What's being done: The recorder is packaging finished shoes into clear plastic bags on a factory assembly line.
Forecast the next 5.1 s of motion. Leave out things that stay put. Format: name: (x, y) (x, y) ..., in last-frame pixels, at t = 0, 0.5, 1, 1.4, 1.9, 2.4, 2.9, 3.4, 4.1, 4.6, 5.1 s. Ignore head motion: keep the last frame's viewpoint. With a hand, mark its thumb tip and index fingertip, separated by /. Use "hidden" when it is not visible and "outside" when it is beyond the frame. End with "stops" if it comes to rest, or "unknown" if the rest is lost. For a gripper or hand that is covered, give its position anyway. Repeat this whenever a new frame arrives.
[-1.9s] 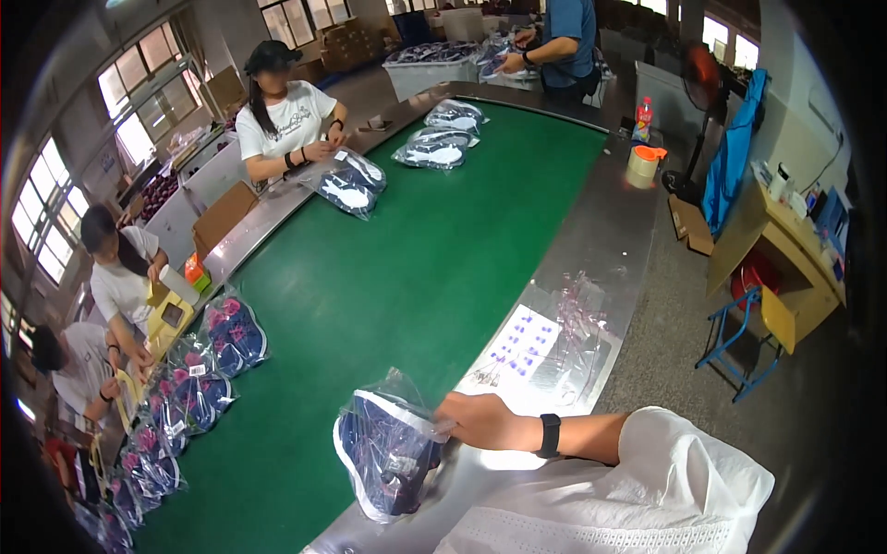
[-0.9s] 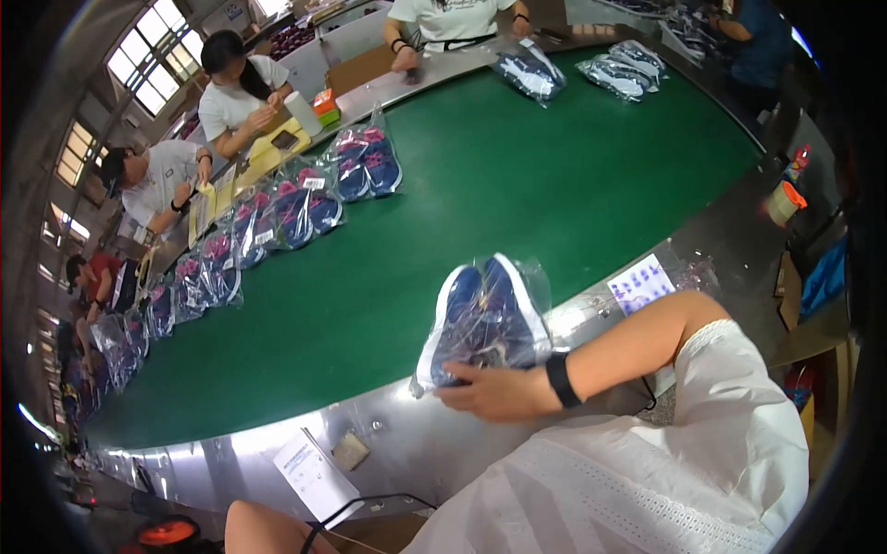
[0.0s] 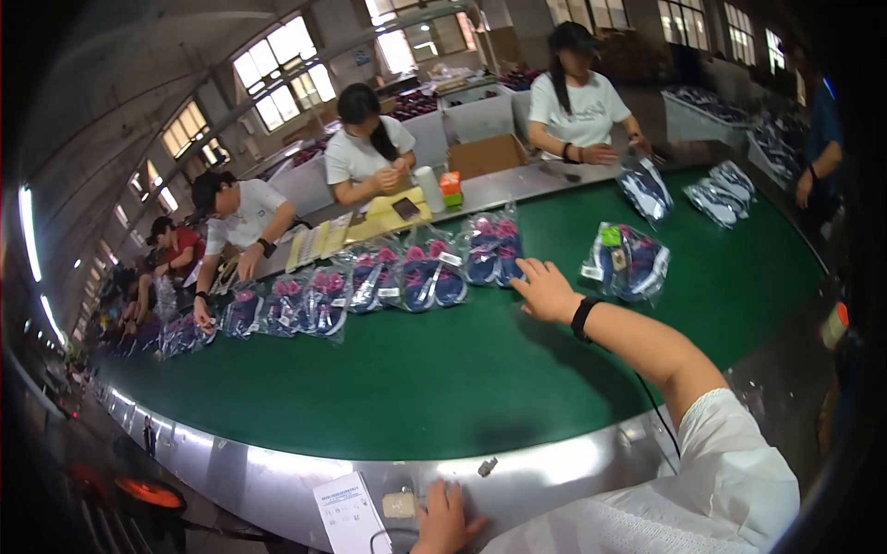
bagged pair of navy and pink sneakers: (492, 249) (522, 239) (520, 231) (526, 261) (536, 387) (557, 366) (555, 373) (537, 375) (513, 364) (490, 353) (529, 381)
left hand: (484, 518)/(458, 485) (523, 499)/(516, 470) (516, 493)/(509, 465) (526, 501)/(502, 464) (520, 473)/(501, 452) (521, 422)/(498, 444) (545, 460)/(546, 480) (462, 403)/(468, 417) (468, 343)/(486, 354) (402, 324)/(408, 325) (469, 455)/(483, 449)
right hand: (525, 309)/(514, 281) (516, 287)/(508, 268) (516, 258)/(518, 254) (521, 311)/(526, 303) (586, 450)/(588, 444) (610, 429)/(610, 424) (594, 474)/(582, 459) (560, 336)/(562, 340) (515, 337)/(521, 347) (528, 296)/(531, 301) (601, 421)/(603, 425)

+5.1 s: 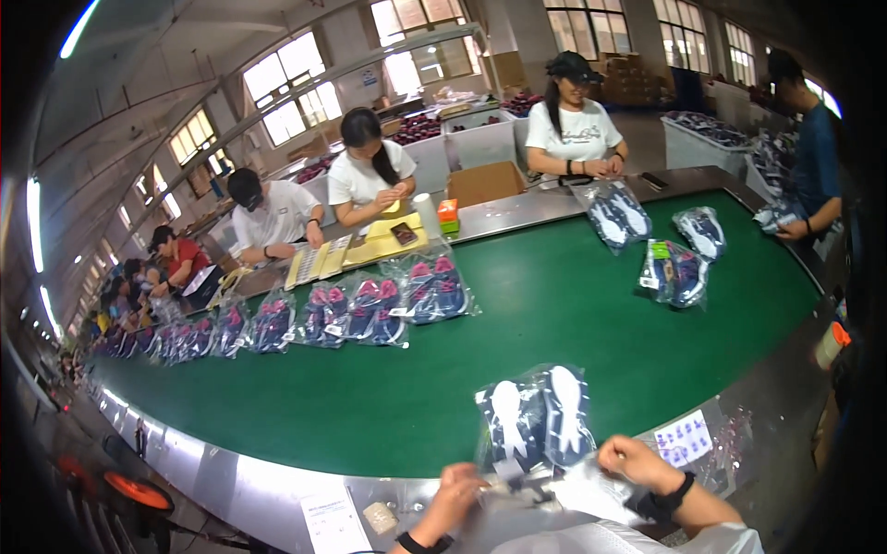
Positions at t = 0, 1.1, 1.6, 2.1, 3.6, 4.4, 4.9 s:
bagged pair of navy and pink sneakers: (536, 420) (531, 411) (534, 413) (535, 413) hidden (579, 409) (578, 404)
left hand: (472, 489)/(486, 484) (483, 512)/(480, 499) (494, 529)/(499, 533) (503, 534)/(515, 531) unknown
right hand: (603, 457)/(606, 462) (582, 489)/(586, 480) (618, 470)/(620, 464) (512, 527)/(516, 522) (739, 446)/(739, 450) (718, 459)/(723, 433) (626, 494)/(609, 478)

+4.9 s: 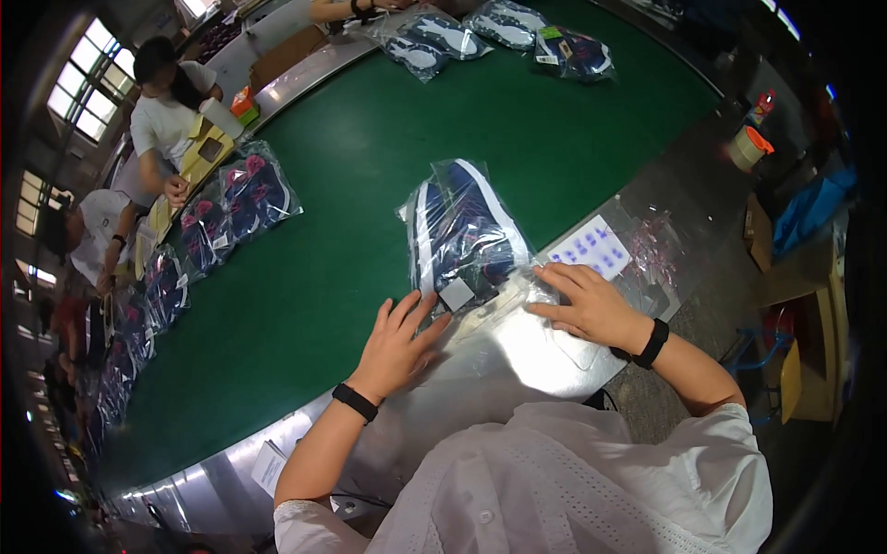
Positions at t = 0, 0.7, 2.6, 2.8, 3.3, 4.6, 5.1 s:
bagged pair of navy and pink sneakers: (464, 235) (398, 318) (393, 326) (391, 324) (334, 153) stops
bagged pair of navy and pink sneakers: (258, 191) (258, 191) (258, 191) (258, 191) (258, 191) (258, 191) (267, 249)
left hand: (428, 350)/(446, 317) (335, 403)/(355, 384) (347, 353)/(334, 332) (335, 356)/(341, 342) (285, 333)/(298, 279) (328, 438)/(347, 427) (328, 443)/(346, 432)
right hand: (563, 317)/(536, 307) (503, 313)/(502, 336) (419, 382)/(430, 320) (428, 386)/(436, 330) (406, 322)/(391, 316) (318, 201)/(323, 189) (314, 312)/(318, 307)

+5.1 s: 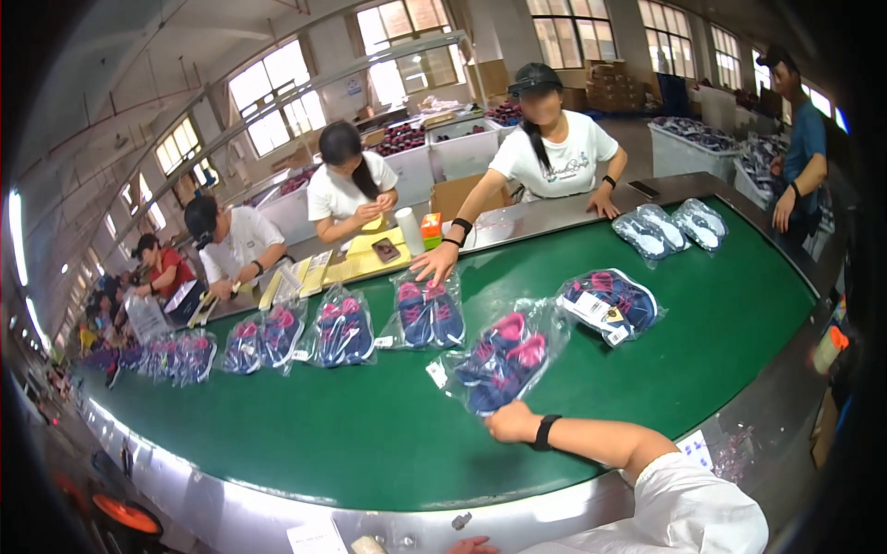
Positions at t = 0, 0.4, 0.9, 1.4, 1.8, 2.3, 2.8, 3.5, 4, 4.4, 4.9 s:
bagged pair of navy and pink sneakers: (502, 360) (463, 457) (486, 436) (483, 462) (479, 480) (445, 465) (482, 445) (488, 436) (487, 449) (495, 458) (496, 462)
left hand: (468, 544)/(486, 540) (487, 513)/(493, 503) (459, 402)/(462, 416) (478, 408)/(495, 413) (466, 394)/(474, 389) (437, 433)/(442, 427) (401, 512)/(411, 509) (451, 504)/(453, 499) (462, 538)/(470, 540) outside outside
right hand: (495, 431)/(498, 428) (522, 493)/(527, 488) (540, 386)/(539, 389) (520, 394)/(510, 399) (520, 380)/(514, 384) (563, 401)/(567, 399) (562, 490)/(565, 468) (523, 491)/(538, 458) (610, 484)/(607, 485) (502, 550)/(501, 542) outside/(499, 553)

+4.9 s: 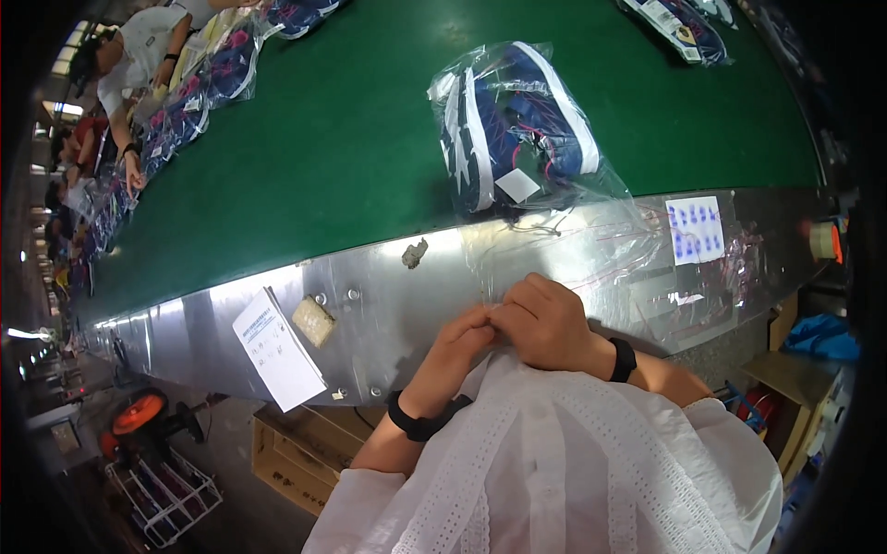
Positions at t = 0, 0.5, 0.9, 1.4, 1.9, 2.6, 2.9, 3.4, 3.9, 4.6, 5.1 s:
bagged pair of navy and pink sneakers: (518, 129) (534, 131) (536, 129) (574, 130) (592, 122) (592, 118) (591, 117) (573, 127) (566, 113) (611, 57) (611, 57)
left hand: (491, 329)/(513, 325) (487, 308)/(497, 320) (469, 312)/(475, 323) (450, 310)/(452, 324) (455, 306)/(454, 310) (486, 295)/(498, 287) (470, 184)/(477, 189) (500, 165)/(488, 148) (397, 214)/(402, 210) (343, 205)/(358, 201) (291, 89)/(299, 91)
right hand: (508, 323)/(504, 313) (509, 330)/(512, 327) (650, 281)/(655, 281) (749, 296)/(751, 298) (787, 283)/(797, 274) (692, 247)/(689, 240) (686, 146)/(678, 155) (630, 151)/(634, 142) (564, 238)/(562, 226) (536, 170)/(541, 141) (464, 296)/(475, 310)

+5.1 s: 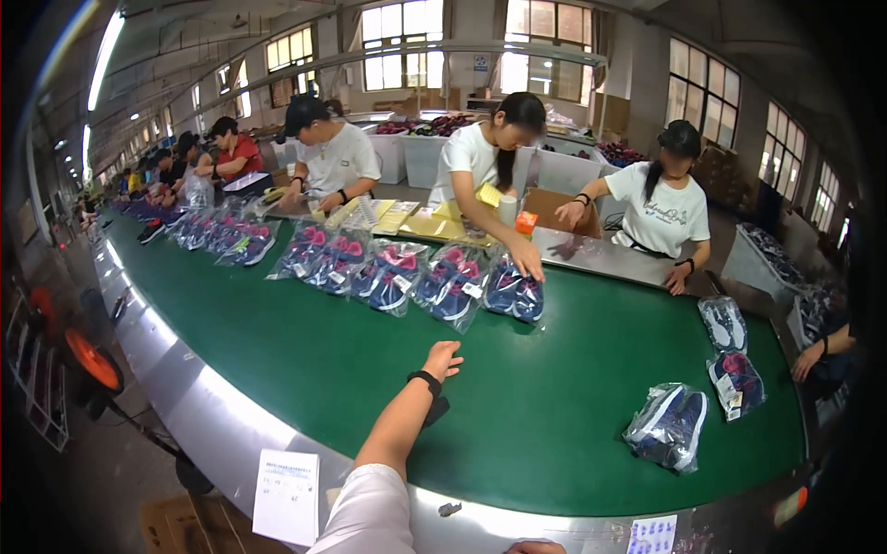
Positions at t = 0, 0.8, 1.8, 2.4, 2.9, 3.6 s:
bagged pair of navy and pink sneakers: (452, 284) (452, 284) (452, 284) (452, 284) (452, 284) (437, 413)
left hand: (458, 342)/(457, 343) (473, 343)/(467, 339) (470, 353)/(460, 342) (470, 348)/(464, 336) (453, 333)/(456, 333) (404, 386)/(408, 391)
right hand: (522, 548)/outside (499, 537)/(498, 544) (478, 531)/(475, 539) (464, 524)/(463, 531) (452, 527)/(454, 534) (488, 448)/(481, 452)

